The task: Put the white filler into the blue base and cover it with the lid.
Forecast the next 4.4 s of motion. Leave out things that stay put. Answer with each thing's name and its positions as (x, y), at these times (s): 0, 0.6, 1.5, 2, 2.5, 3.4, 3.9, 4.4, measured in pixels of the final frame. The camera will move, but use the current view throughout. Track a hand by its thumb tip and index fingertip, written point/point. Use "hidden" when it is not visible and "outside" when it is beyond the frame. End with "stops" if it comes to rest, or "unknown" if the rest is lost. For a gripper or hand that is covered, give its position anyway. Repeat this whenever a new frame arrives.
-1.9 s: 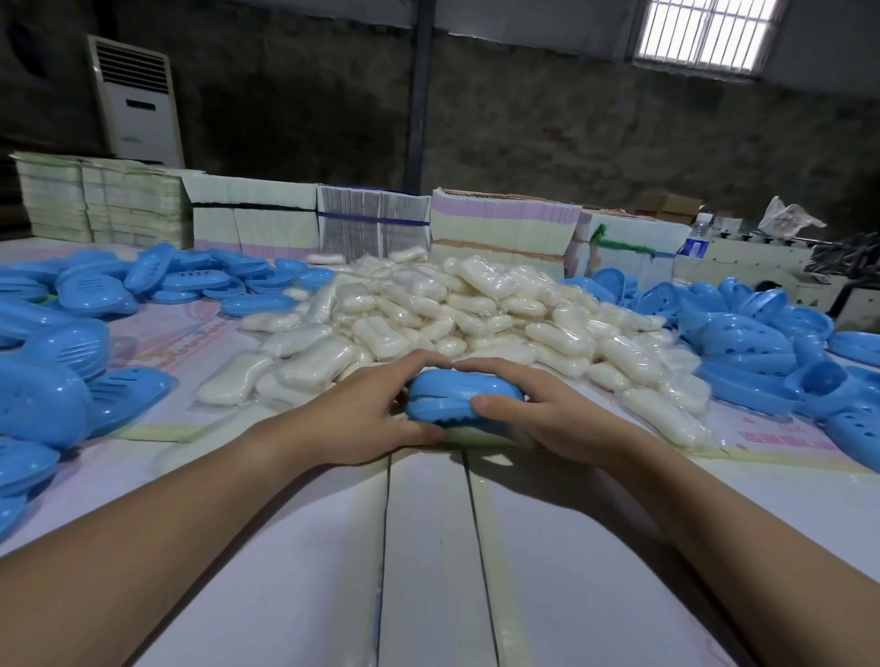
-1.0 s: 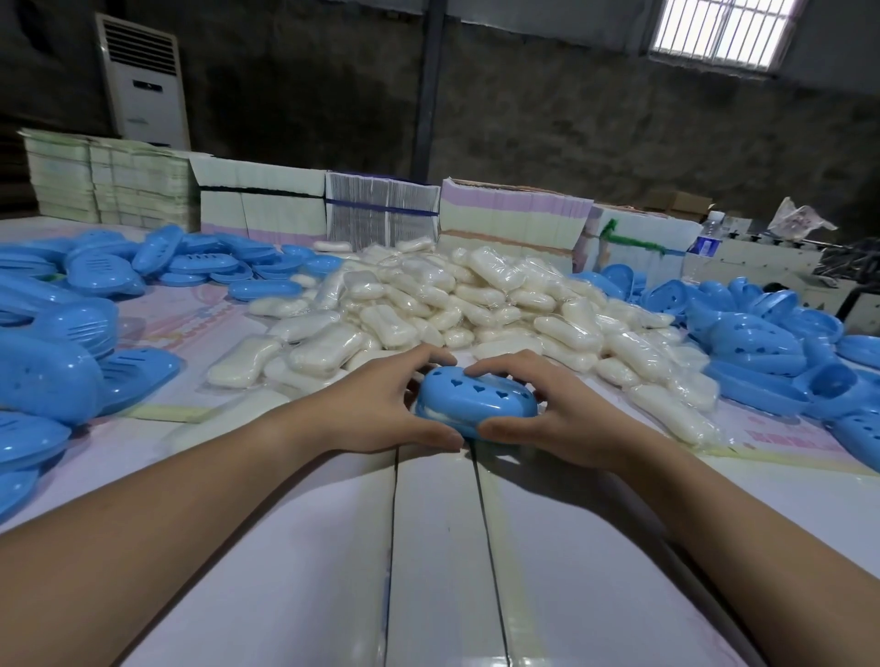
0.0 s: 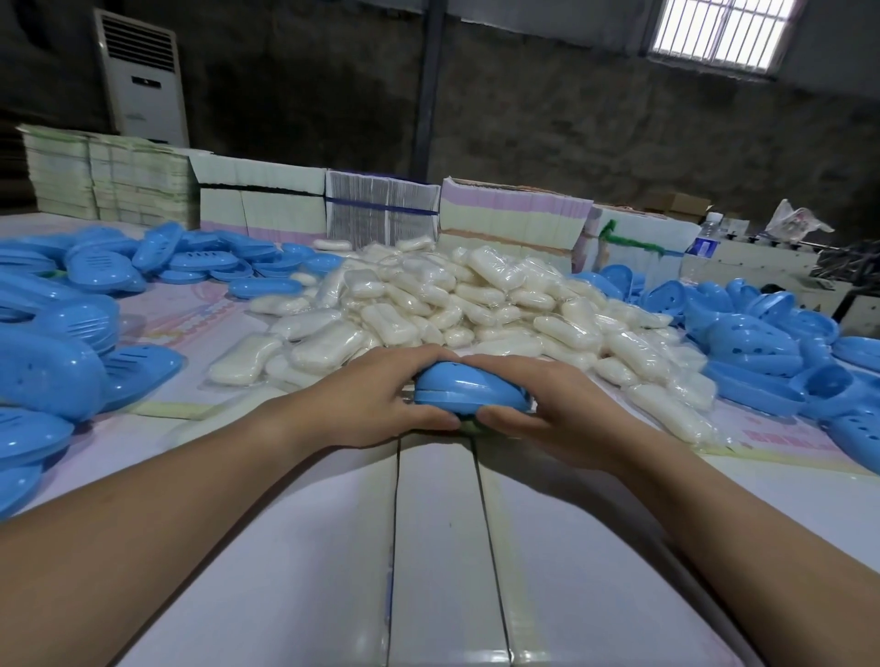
blue lid with heart holes: (470, 382) (482, 328) (477, 325) (474, 342) (484, 340) (485, 365) (614, 357) hidden
blue slotted base: (465, 406) (467, 344) (477, 360) (471, 368) (486, 368) (494, 394) (642, 382) hidden
left hand: (459, 419)/(468, 366) (477, 339)/(466, 326) (455, 342)/(468, 342) (468, 340)/(478, 343) (480, 351)/(482, 342) (455, 394)/(463, 356) (470, 402)/(486, 346) unknown
right hand: (478, 408)/(452, 352) (478, 362)/(482, 306) (495, 347)/(473, 302) (485, 354)/(469, 304) (478, 386)/(474, 308) (496, 405)/(483, 352) (616, 354)/(599, 333) unknown

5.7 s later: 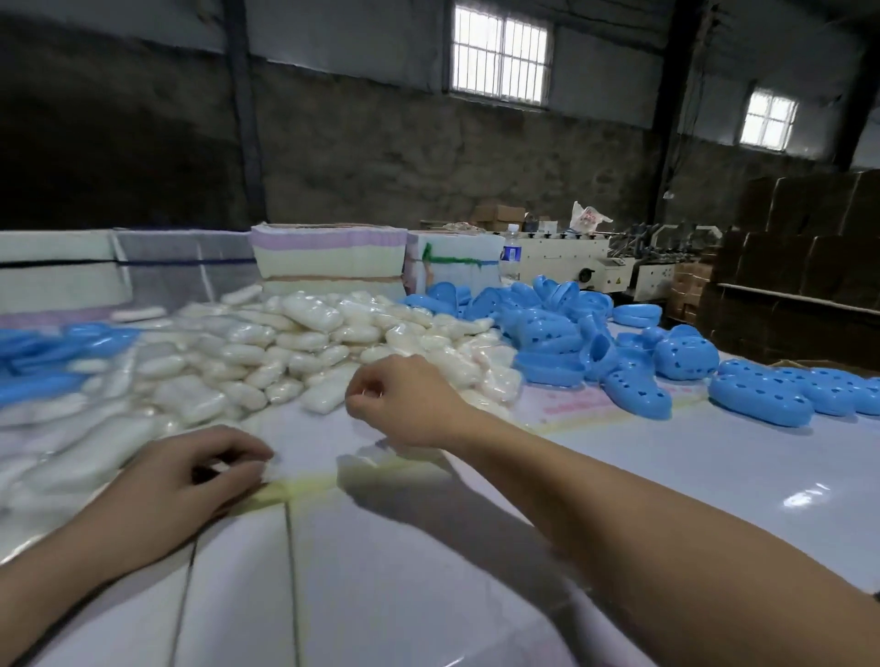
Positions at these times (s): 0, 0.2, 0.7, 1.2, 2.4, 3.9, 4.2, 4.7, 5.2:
blue slotted base: outside outside outside outside (168, 485) (195, 485) (191, 485) (213, 495) (207, 501)
white wrapped filler bar: (329, 391) (329, 391) (329, 391) (329, 391) (329, 391) (290, 401) (264, 419) (248, 459) (248, 466)
left hand: (265, 471)/(275, 456) (221, 448)/(238, 444) (137, 407)/(148, 397) outside (259, 486)/(229, 417) (256, 491)/(237, 410) (256, 488)/(237, 413) stops
right hand: (352, 399)/(344, 407) (239, 398)/(235, 413) (207, 465)/(187, 471) (165, 514)/(141, 512) (339, 390)/(342, 360) (279, 373)/(284, 348) (267, 382)/(262, 362) (295, 454)/(286, 440) (308, 448)/(288, 423)

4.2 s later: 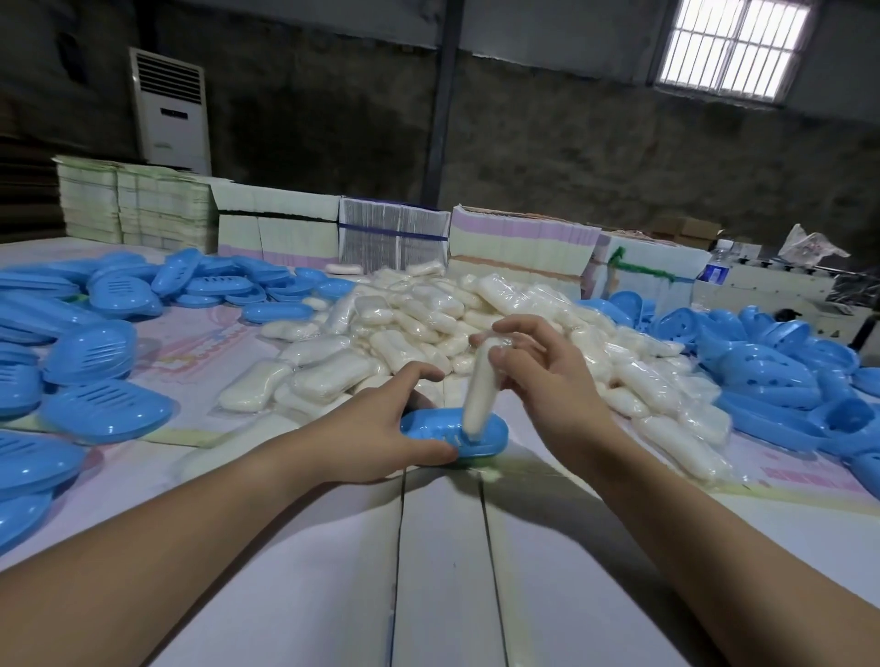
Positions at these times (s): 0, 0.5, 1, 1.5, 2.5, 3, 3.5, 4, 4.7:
blue slotted base: (454, 432) (469, 446) (464, 449) (466, 451) (480, 448) (485, 448) (467, 451) (464, 457) (467, 428)
white wrapped filler bar: (483, 388) (449, 419) (453, 426) (450, 427) (458, 429) (462, 429) (442, 432) hidden hidden
blue lid with heart holes: (866, 469) (866, 469) (866, 469) (866, 469) (863, 461) (700, 357) (492, 413) (467, 426) (468, 401)
left hand: (456, 448)/(449, 375) (457, 453)/(447, 375) (455, 454)/(447, 380) (456, 456)/(453, 388) (454, 463)/(446, 391) (459, 465)/(454, 394) (456, 472)/(448, 379) (449, 465)/(450, 393) (451, 428)/(452, 383)
right hand: (489, 354)/(489, 334) (488, 428)/(482, 412) (503, 427)/(488, 397) (488, 429)/(481, 414) (839, 473)/outside (685, 356)/(682, 345) (496, 435)/(500, 394) (472, 449)/(461, 407) (490, 432)/(481, 390)

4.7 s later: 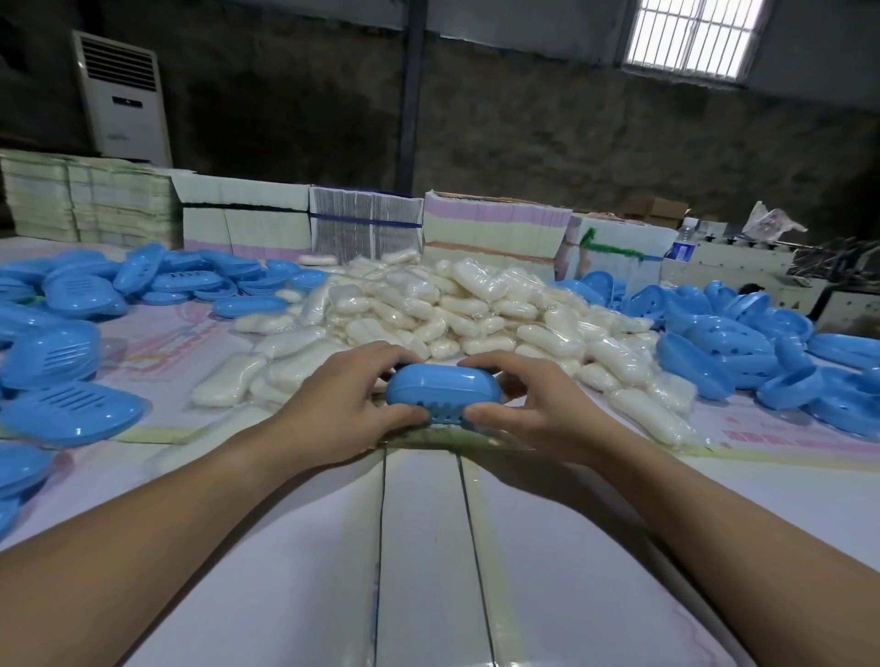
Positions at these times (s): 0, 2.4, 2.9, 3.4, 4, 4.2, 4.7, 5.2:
blue slotted base: (444, 408) outside hidden hidden hidden hidden hidden hidden
blue lid with heart holes: (443, 382) outside hidden hidden hidden hidden hidden hidden
blue slotted base: (73, 413) (73, 413) (73, 413) (73, 413) (83, 415) (82, 420) (245, 295) (413, 389)

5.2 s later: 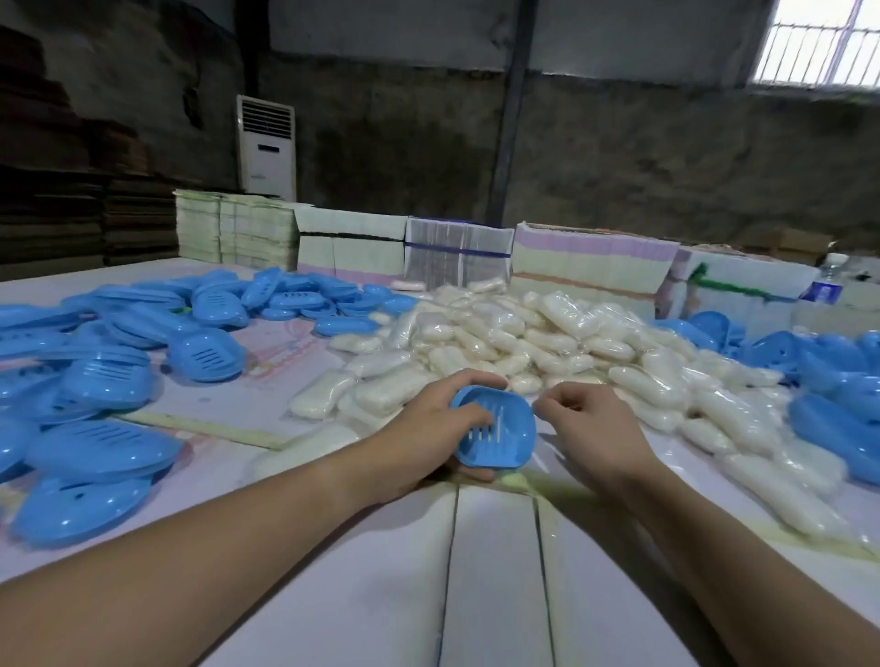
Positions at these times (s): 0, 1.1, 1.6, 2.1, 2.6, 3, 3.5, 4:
blue slotted base: (492, 428) (532, 454) (542, 458) (544, 473) (546, 476) (547, 477) (569, 474) (572, 478)
white wrapped filler bar: hidden (700, 434) (684, 405) (538, 452) stops
blue lid with heart holes: (860, 440) (860, 440) (860, 440) (860, 440) (860, 440) (860, 440) (836, 419) (817, 401)
left hand: (489, 416)/(515, 392) (515, 480)/(505, 474) (513, 491)/(506, 434) (527, 503)/(509, 421) (514, 494)/(504, 422) (522, 501)/(505, 429) (517, 502)/(515, 429) (514, 507)/(514, 430)
right hand: (540, 403)/(535, 419) (714, 423)/(731, 415) (681, 419)/(702, 393) (551, 464)/(542, 430) (584, 457)/(578, 429) (573, 455)/(563, 434) (790, 427)/(784, 419) (781, 399)/(759, 379)

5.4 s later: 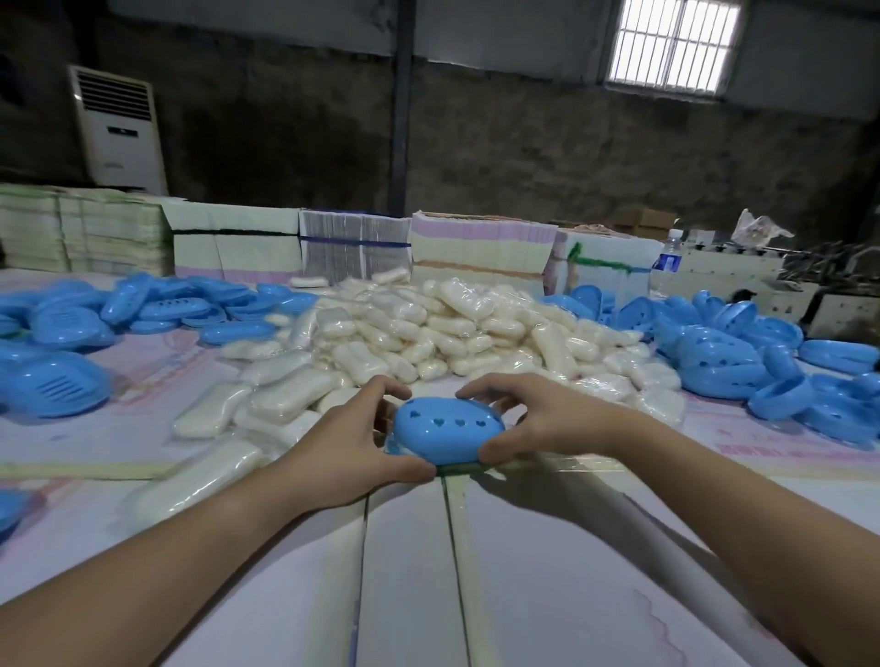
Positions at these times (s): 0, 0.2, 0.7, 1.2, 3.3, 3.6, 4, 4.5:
blue slotted base: (433, 459) (435, 461) (441, 460) (441, 435) hidden hidden outside outside
blue lid with heart holes: (447, 429) (435, 429) (438, 432) (438, 416) hidden hidden outside outside
left hand: (436, 475)/(417, 400) (431, 474)/(414, 399) (424, 459)/(414, 395) (415, 450)/(421, 390) unknown
right hand: (476, 452)/(453, 396) (466, 448)/(441, 397) (458, 449)/(438, 396) (457, 446)/(446, 399) unknown

